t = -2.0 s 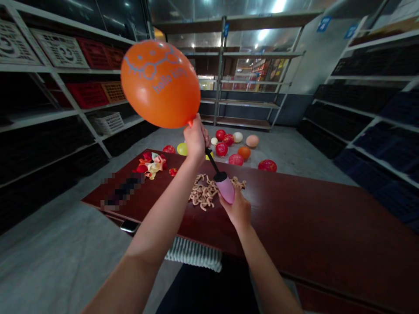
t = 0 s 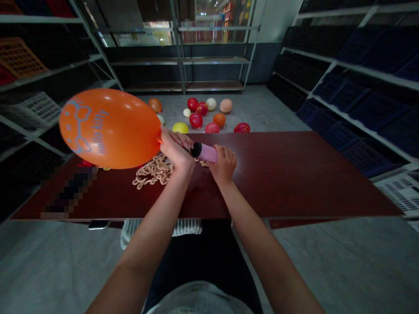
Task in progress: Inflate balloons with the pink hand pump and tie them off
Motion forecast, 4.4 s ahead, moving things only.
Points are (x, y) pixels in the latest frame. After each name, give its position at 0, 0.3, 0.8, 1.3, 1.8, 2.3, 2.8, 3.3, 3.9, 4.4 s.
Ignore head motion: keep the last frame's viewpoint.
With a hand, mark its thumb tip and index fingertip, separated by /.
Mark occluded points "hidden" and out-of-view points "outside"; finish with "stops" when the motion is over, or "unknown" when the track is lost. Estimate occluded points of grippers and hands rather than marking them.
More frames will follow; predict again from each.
orange Hello Kitty balloon: (110, 128) (55, 138) outside outside (67, 87) (27, 127) outside (30, 22) (67, 120) outside
pink hand pump: (205, 152) (192, 158) (181, 167) (187, 160) (199, 153) (184, 163) (178, 167) (196, 152) (187, 158) (178, 167)
left hand: (159, 123)/(174, 143) (145, 133)/(158, 153) (75, 147)/(82, 166) (40, 114)/(83, 137) (154, 107)/(167, 133) (124, 128)/(134, 147) (18, 98)/(51, 132) (135, 66)/(150, 100) (143, 121)/(149, 138) (56, 119)/(66, 141)
right hand: (211, 154)/(212, 147) (203, 160)/(202, 151) (200, 167)/(196, 157) (200, 166)/(199, 154) (202, 161)/(206, 150) (195, 168)/(197, 158) (193, 170)/(195, 160) (198, 162)/(205, 149) (194, 165)/(198, 155) (192, 171)/(194, 161)

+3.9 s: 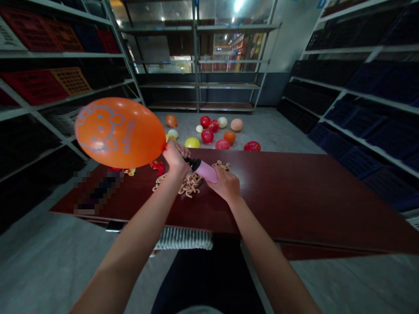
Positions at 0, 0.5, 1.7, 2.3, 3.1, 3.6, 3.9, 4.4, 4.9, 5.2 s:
orange Hello Kitty balloon: (120, 133) outside (123, 140) outside (166, 87) (112, 126) (56, 135) (54, 103) (155, 92) (123, 103)
pink hand pump: (204, 170) (197, 178) (204, 170) (196, 176) (215, 163) (201, 169) (197, 174) (205, 169) (215, 162) (212, 165)
left hand: (172, 135)/(176, 150) (114, 131)/(119, 148) (176, 139)/(178, 151) (110, 127)/(115, 145) (197, 124)/(199, 137) (165, 137)/(165, 150) (135, 138)/(136, 153) (128, 105)/(138, 128) (198, 117)/(200, 131) (175, 127)/(185, 142)
right hand: (209, 178)/(213, 168) (207, 183)/(209, 174) (210, 178)/(214, 167) (206, 183)/(209, 172) (213, 173)/(221, 163) (205, 179)/(212, 168) (205, 182)/(211, 170) (207, 180)/(215, 168) (212, 173)/(221, 163) (213, 175)/(218, 163)

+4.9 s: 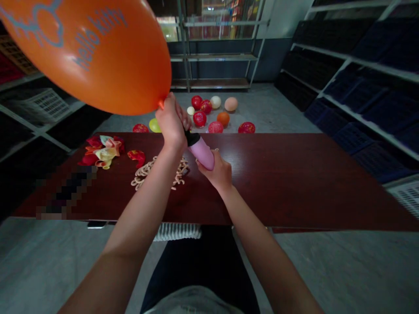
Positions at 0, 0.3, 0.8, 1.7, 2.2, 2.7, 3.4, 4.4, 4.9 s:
orange Hello Kitty balloon: (90, 51) (37, 70) outside outside (64, 103) outside hidden outside outside
pink hand pump: (200, 150) (195, 153) (178, 166) (198, 152) (190, 158) (175, 171) (195, 153) (177, 168) (178, 165)
left hand: (170, 92)/(174, 112) (140, 107)/(157, 128) (59, 135)/(68, 156) (149, 74)/(158, 105) (143, 114)/(146, 133) (62, 130)/(68, 154) (103, 42)/(122, 88) (100, 135)/(100, 151) (16, 102)/(34, 132)
right hand: (198, 162)/(208, 149) (200, 163)/(205, 149) (196, 170)/(196, 157) (200, 164)/(207, 148) (196, 167)/(201, 154) (192, 175)/(195, 163) (199, 164)/(206, 154) (192, 175)/(196, 163) (192, 171)/(198, 158)

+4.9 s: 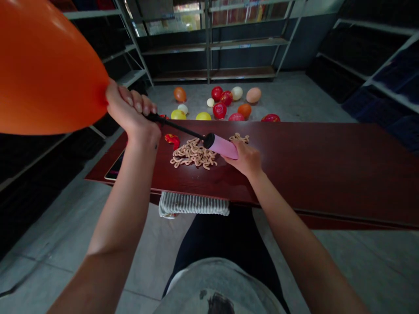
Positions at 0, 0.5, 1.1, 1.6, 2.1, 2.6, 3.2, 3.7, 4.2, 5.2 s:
orange Hello Kitty balloon: (44, 72) (176, 47) (122, 66) (34, 103) (70, 42) (206, 34) (99, 90) (16, 86) outside (44, 84)
pink hand pump: (218, 145) (238, 129) (225, 137) (215, 147) (230, 137) (244, 128) (220, 142) (215, 146) (235, 132) (218, 144)
left hand: (113, 82)/(125, 105) (211, 58)/(218, 82) (181, 93)/(187, 107) (125, 104)/(131, 118) (127, 18)/(150, 59) (233, 62)/(237, 84) (162, 94)/(174, 109) (119, 89)/(127, 109) (193, 29)/(199, 64) (154, 97)/(162, 115)
right hand: (224, 154)/(230, 142) (232, 144)/(242, 136) (228, 148)/(235, 138) (224, 155)/(229, 142) (228, 150)/(237, 139) (235, 142)/(245, 135) (225, 153)/(232, 140) (223, 156)/(228, 143) (229, 147)/(238, 135) (224, 155)/(231, 142)

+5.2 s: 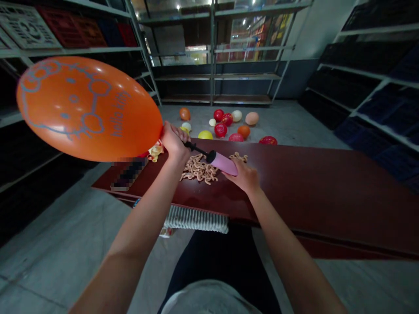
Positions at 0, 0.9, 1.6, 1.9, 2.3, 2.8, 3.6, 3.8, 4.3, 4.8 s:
orange Hello Kitty balloon: (90, 109) (155, 46) (152, 84) (83, 81) (65, 111) (141, 44) (140, 32) (100, 83) (60, 104) (185, 1)
pink hand pump: (219, 161) (234, 152) (228, 153) (221, 160) (216, 164) (233, 153) (227, 158) (221, 164) (217, 165) (236, 153)
left hand: (168, 120)/(173, 134) (205, 71)/(204, 97) (202, 110)/(204, 123) (164, 111)/(170, 127) (137, 117)/(141, 132) (198, 62)/(204, 88) (198, 108)/(201, 124) (173, 111)/(176, 130) (146, 109)/(151, 126) (220, 95)/(221, 113)
right hand: (224, 171)/(230, 160) (229, 165)/(237, 155) (225, 166)/(234, 156) (223, 171)/(231, 159) (221, 174)/(228, 161) (228, 167)/(235, 157) (227, 170)/(234, 158) (225, 173)/(231, 162) (224, 174)/(228, 164) (232, 165)/(239, 158)

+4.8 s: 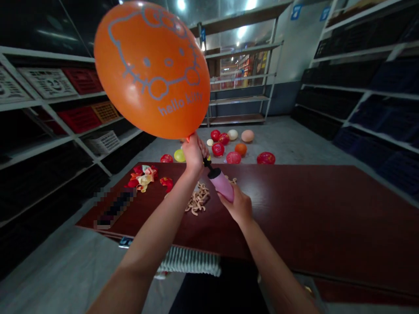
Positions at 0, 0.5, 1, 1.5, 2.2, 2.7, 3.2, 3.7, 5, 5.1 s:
orange Hello Kitty balloon: (153, 71) (144, 120) (73, 165) (76, 152) (174, 114) (111, 143) (53, 171) (85, 133) (60, 135) (50, 146)
pink hand pump: (219, 181) (215, 181) (202, 193) (206, 191) (224, 178) (209, 188) (200, 196) (210, 189) (204, 194) (202, 196)
left hand: (196, 130)/(198, 146) (191, 144)/(192, 157) (145, 162)/(144, 173) (132, 151)/(135, 164) (208, 138)/(208, 152) (167, 152)/(168, 163) (127, 163)/(128, 175) (146, 131)/(152, 147) (149, 156)/(149, 167) (140, 160)/(139, 171)
right hand: (220, 193)/(227, 184) (218, 193)/(224, 182) (212, 202)/(218, 189) (216, 198)/(219, 184) (221, 188)/(230, 181) (214, 196)/(220, 184) (211, 202)/(215, 189) (213, 198)/(221, 185) (210, 203)/(216, 190) (209, 204)/(215, 192)

